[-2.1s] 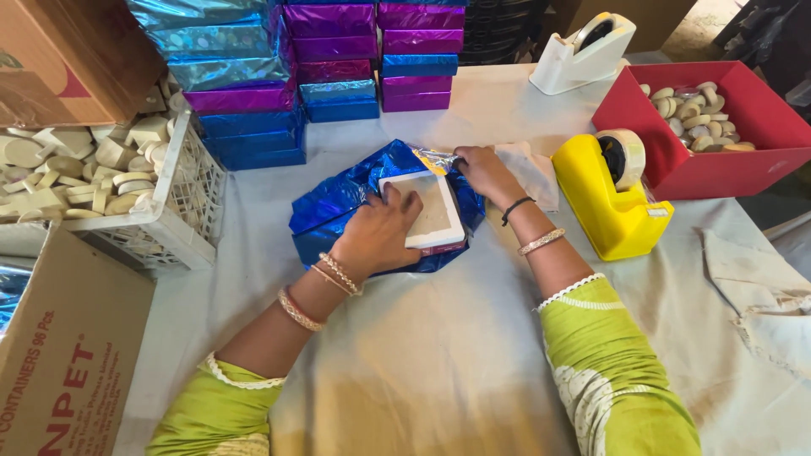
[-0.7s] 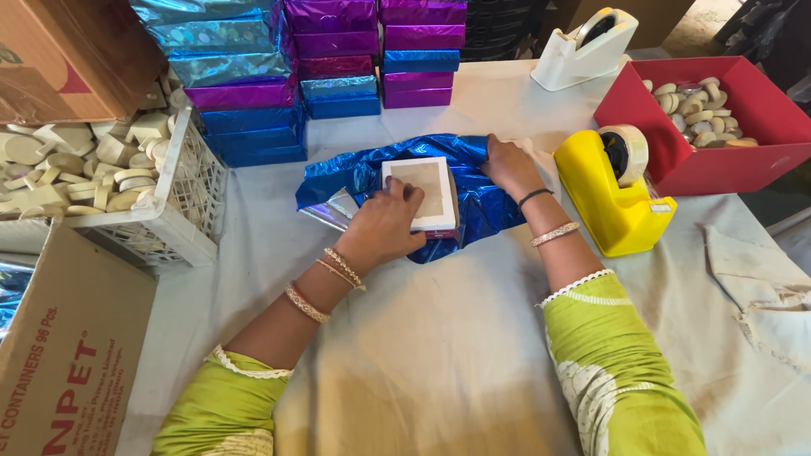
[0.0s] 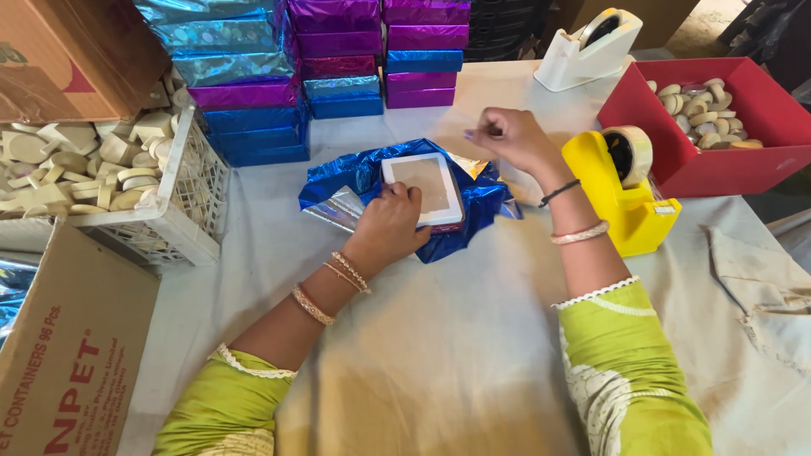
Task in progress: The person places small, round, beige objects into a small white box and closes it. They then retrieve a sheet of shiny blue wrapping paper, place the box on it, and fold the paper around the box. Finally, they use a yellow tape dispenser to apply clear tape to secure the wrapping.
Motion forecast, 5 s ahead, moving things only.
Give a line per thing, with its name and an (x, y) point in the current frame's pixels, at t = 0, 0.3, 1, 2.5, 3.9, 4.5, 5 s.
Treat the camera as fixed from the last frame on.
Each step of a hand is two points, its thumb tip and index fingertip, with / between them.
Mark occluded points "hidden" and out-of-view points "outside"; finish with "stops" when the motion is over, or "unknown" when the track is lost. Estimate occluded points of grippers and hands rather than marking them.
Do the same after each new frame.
small white box: (424, 191) (425, 193) (426, 192) (424, 199) (410, 214) (417, 206) (401, 198)
shiny blue wrapping paper sheet: (405, 196) (405, 196) (405, 196) (415, 191) (396, 208) (401, 202) (381, 212)
left hand: (428, 227)/(407, 202) (420, 220)/(396, 195) (425, 236)/(416, 180) (426, 240)/(417, 193) (415, 224)/(404, 182) (418, 224)/(410, 200) (391, 177)/(400, 151)
right hand: (468, 142)/(485, 142) (432, 199)/(437, 170) (437, 199)/(430, 170) (482, 130)/(488, 132) (422, 178)/(417, 171) (442, 176)/(458, 159) (397, 230)/(420, 201)

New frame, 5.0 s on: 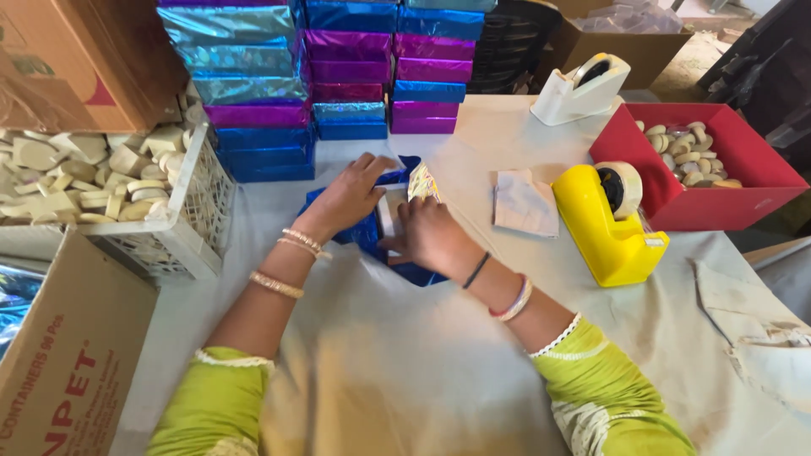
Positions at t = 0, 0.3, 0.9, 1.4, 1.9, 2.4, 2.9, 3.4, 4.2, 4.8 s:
small white box: (393, 213) (393, 208) (391, 202) (404, 216) (409, 217) (414, 221) (409, 219) (393, 225) (394, 224) (411, 223)
shiny blue wrapping paper sheet: (374, 225) (371, 233) (380, 211) (387, 217) (385, 215) (385, 220) (386, 219) (398, 218) stops
left hand: (385, 192)/(394, 168) (401, 166)/(423, 140) (381, 161)/(386, 152) (386, 222)/(383, 192) (402, 236)/(403, 185) (414, 254)/(411, 190) (409, 252)/(405, 187) (379, 198)/(382, 148) (389, 219)/(397, 199) (395, 213)/(402, 198)
right hand: (387, 245)/(412, 217) (384, 246)/(411, 221) (394, 237)/(402, 221) (420, 198)/(418, 177) (419, 179)/(421, 165) (419, 174)/(424, 162) (408, 183)/(412, 171) (403, 205)/(400, 188) (442, 176)/(443, 174) (430, 189)/(427, 163)

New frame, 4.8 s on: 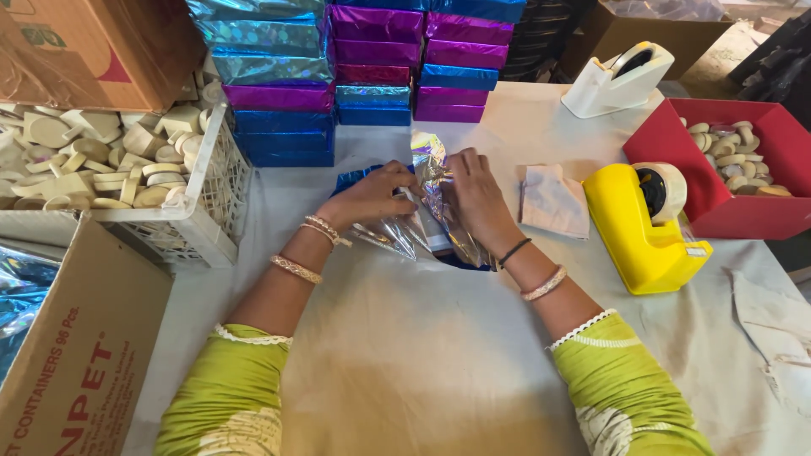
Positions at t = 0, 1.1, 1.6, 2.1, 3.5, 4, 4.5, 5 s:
left hand: (412, 211)/(420, 196) (409, 206)/(422, 190) (437, 206)/(421, 197) (440, 238)/(425, 193) (443, 244)/(429, 180) (442, 244)/(420, 187) (443, 247)/(419, 180) (443, 243)/(415, 178)
right hand: (450, 187)/(449, 161) (416, 214)/(438, 186) (425, 220)/(442, 189) (453, 255)/(450, 209) (461, 250)/(459, 240) (457, 258)/(459, 244) (457, 269)/(465, 260) (607, 210)/(618, 205)

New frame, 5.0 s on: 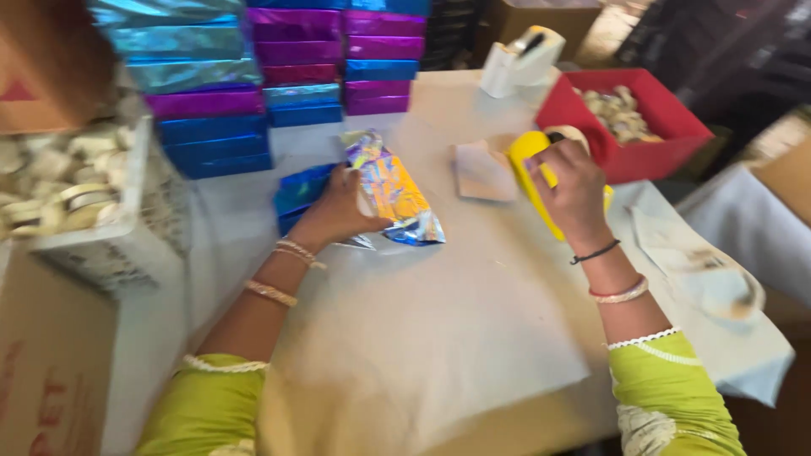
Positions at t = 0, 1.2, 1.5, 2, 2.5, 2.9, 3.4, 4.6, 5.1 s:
piece of clear tape: hidden (601, 178) (602, 179) (601, 189) (603, 203) (602, 209) (586, 217) hidden hidden
right hand: (524, 169)/(532, 163) (616, 178)/(612, 181) (614, 184)/(615, 186) (614, 196)/(622, 195) (612, 206)/(619, 208) (609, 210)/(609, 214) (579, 213)/(581, 217) (377, 191)/(358, 169) (375, 192)/(377, 166)

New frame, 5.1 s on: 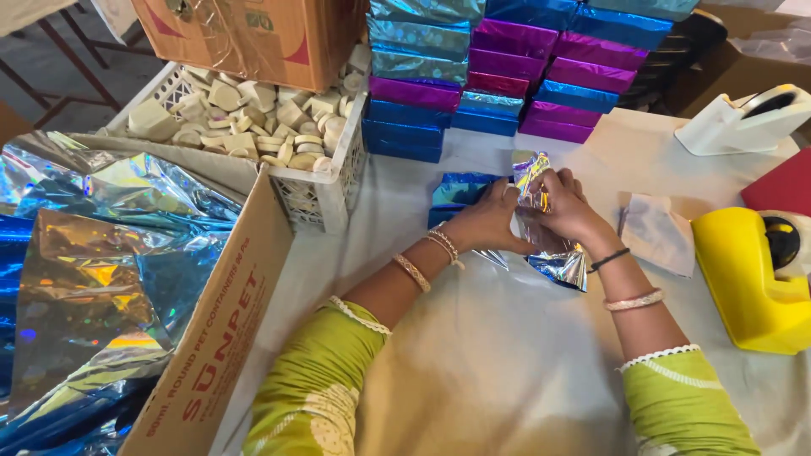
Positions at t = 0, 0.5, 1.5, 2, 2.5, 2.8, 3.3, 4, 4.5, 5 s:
shiny blue wrapping paper sheet: (526, 222) (524, 221) (528, 223) (513, 222) (503, 227) (521, 221) (522, 228) (533, 230) (530, 219) (522, 220)
left hand: (533, 255)/(517, 192) (535, 255)/(519, 191) (532, 255)/(517, 193) (472, 181)/(459, 161) (452, 194)/(438, 181) (466, 184)/(465, 152) (505, 163)/(517, 139) (521, 174)/(532, 156) (489, 150)/(496, 141) (481, 156)/(485, 152)
right hand: (525, 215)/(537, 191) (526, 204)/(535, 194) (534, 223)/(528, 215) (537, 226)/(531, 207) (532, 239)/(524, 209) (531, 239)/(525, 203) (529, 238)/(524, 205) (538, 202)/(549, 174) (539, 206)/(548, 183) (540, 208)/(548, 192)

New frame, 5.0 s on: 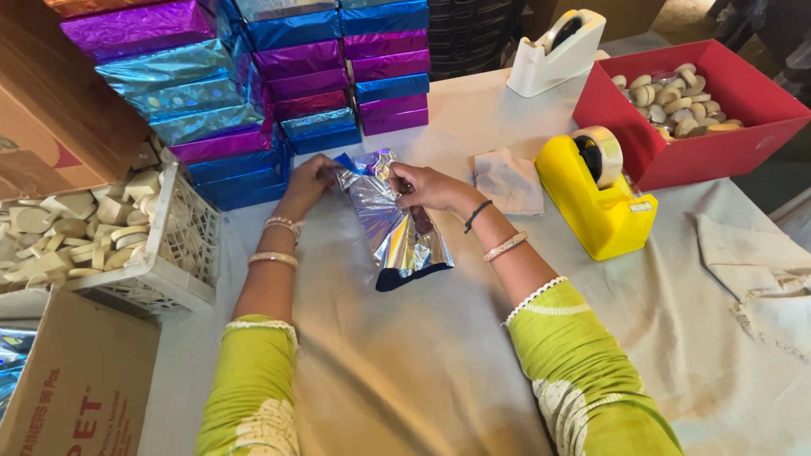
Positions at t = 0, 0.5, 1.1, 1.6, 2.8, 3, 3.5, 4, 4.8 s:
piece of clear tape: hidden hidden hidden hidden hidden hidden hidden (408, 165) (398, 188)
left hand: (337, 177)/(340, 171) (353, 182)/(347, 181) (404, 229)/(390, 186) (407, 232)/(391, 186) (392, 293)/(394, 286) (356, 217)/(356, 204) (388, 232)/(387, 185) (386, 236)/(378, 184) (388, 236)/(384, 186)
right hand: (397, 207)/(397, 190) (399, 205)/(399, 190) (401, 199)/(398, 186) (402, 206)/(395, 193) (401, 209)/(391, 192) (399, 209)/(390, 191) (403, 209)/(388, 187) (412, 175)/(403, 168) (405, 210)/(399, 196)

